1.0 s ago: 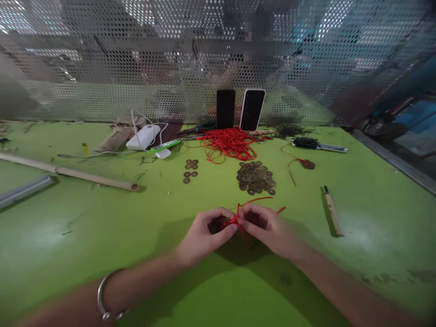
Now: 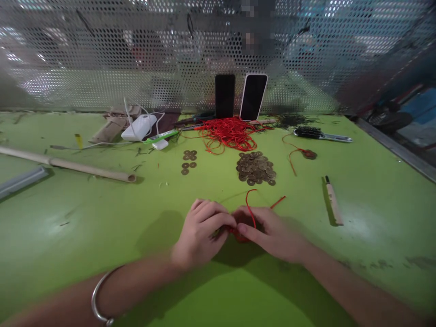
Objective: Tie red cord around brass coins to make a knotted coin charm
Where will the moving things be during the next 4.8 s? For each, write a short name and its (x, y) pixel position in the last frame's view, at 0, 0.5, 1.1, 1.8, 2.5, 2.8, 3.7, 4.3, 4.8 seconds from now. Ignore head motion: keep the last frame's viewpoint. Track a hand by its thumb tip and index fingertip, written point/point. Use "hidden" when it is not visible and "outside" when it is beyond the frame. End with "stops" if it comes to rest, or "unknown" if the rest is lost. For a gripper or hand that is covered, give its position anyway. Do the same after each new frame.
brass coin charm with red cord: (236, 231) (238, 222) (235, 224) (237, 225) (236, 209) (237, 209) (238, 220) (238, 218) (226, 212)
left hand: (227, 220)/(235, 226) (236, 237)/(244, 209) (238, 234)/(237, 224) (243, 232)/(241, 225) (236, 218)/(234, 197) (238, 220)/(236, 199) (244, 228)/(240, 217) (243, 222)/(237, 234) (227, 204)/(234, 213)
right hand: (235, 227)/(237, 234) (243, 221)/(245, 231) (243, 221)/(245, 233) (242, 221)/(246, 231) (246, 205)/(248, 219) (247, 205)/(248, 218) (242, 216)/(244, 228) (243, 219)/(242, 224) (234, 232)/(243, 245)

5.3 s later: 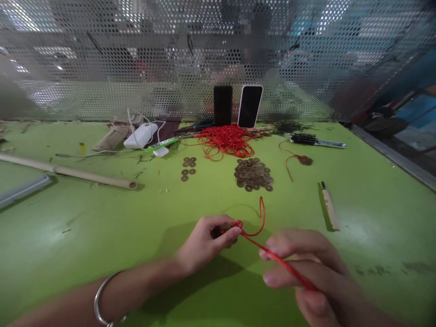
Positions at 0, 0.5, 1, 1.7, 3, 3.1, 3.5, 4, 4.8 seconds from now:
brass coin charm with red cord: (236, 226) (232, 220) (230, 219) (233, 224) (235, 228) stops
left hand: (243, 230)/(241, 239) (236, 220)/(238, 225) (230, 215)/(237, 220) (236, 225)/(237, 232) (239, 232)/(238, 242) stops
right hand: (319, 301)/(269, 282) (261, 261)/(242, 262) (238, 259)/(220, 255) (248, 226)/(238, 220) (246, 225)/(238, 221) (245, 227)/(234, 221) (246, 225)/(238, 223) (247, 221)/(240, 220) (244, 226)/(233, 221)

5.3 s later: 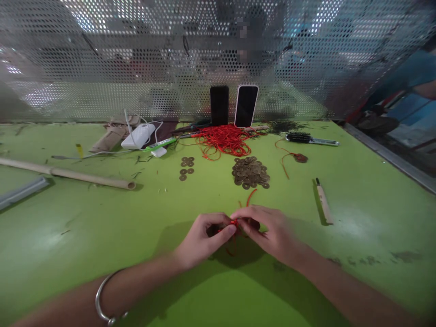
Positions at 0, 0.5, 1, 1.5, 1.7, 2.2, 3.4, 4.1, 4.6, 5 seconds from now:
left hand: (237, 227)/(235, 239) (237, 226)/(236, 237) (237, 227)/(234, 239) (239, 229)/(239, 240) (239, 230)/(240, 239) (239, 229)/(240, 238) (240, 231)/(241, 242) (233, 218)/(235, 227) (234, 220)/(237, 227) (237, 225)/(236, 239)
right hand: (241, 222)/(232, 218) (241, 223)/(229, 215) (242, 217)/(237, 216) (245, 214)/(240, 213) (246, 211)/(238, 206) (244, 212)/(239, 212) (243, 218)/(232, 215) (238, 234)/(250, 243) (241, 231)/(252, 240) (239, 217)/(243, 225)

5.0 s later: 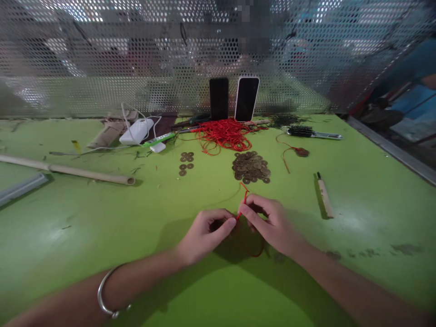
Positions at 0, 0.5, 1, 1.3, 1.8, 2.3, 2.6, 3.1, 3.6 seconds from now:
brass coin charm with red cord: (236, 221) (227, 210) (229, 212) (229, 212) (228, 212) (230, 211) (230, 211) (231, 212) (235, 220)
left hand: (237, 220)/(236, 233) (233, 211)/(234, 214) (233, 216)/(237, 215) (231, 213)/(238, 216) (230, 213)/(233, 215) (233, 213)/(231, 212) (233, 213)/(232, 214) (233, 215)/(231, 212) (226, 224)/(237, 220)
right hand: (239, 211)/(243, 219) (237, 225)/(244, 234) (239, 211)/(233, 211) (234, 214)/(233, 215) (236, 213)/(236, 216) (239, 209)/(239, 213) (235, 217)/(237, 217) (237, 218)/(242, 224) (234, 220)/(241, 229)

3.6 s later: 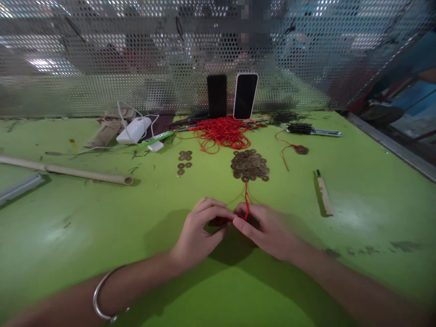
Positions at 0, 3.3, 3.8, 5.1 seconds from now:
brass coin charm with red cord: (233, 219) (254, 207) (234, 217) (227, 206)
left hand: (224, 223)/(235, 219) (215, 252)/(224, 233) (238, 223)/(234, 222) (228, 204)/(233, 208)
right hand: (232, 219)/(239, 228) (239, 218)/(241, 226) (236, 219)/(239, 226) (291, 218)/(288, 246)

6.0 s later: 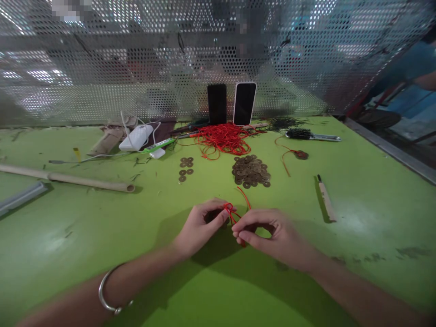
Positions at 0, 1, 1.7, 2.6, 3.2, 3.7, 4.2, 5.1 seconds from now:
brass coin charm with red cord: (229, 212) (230, 214) (232, 224) stops
left hand: (231, 211)/(236, 211) (233, 215)/(236, 218) (237, 228)/(240, 232) (238, 229)/(238, 234) (238, 227)/(238, 234) stops
right hand: (240, 236)/(234, 234) (236, 241)/(232, 240) (241, 227)/(229, 224) (242, 223)/(238, 222) (243, 221)/(237, 221) (242, 223)/(234, 221) (242, 222)/(234, 217) (243, 222)/(236, 220)

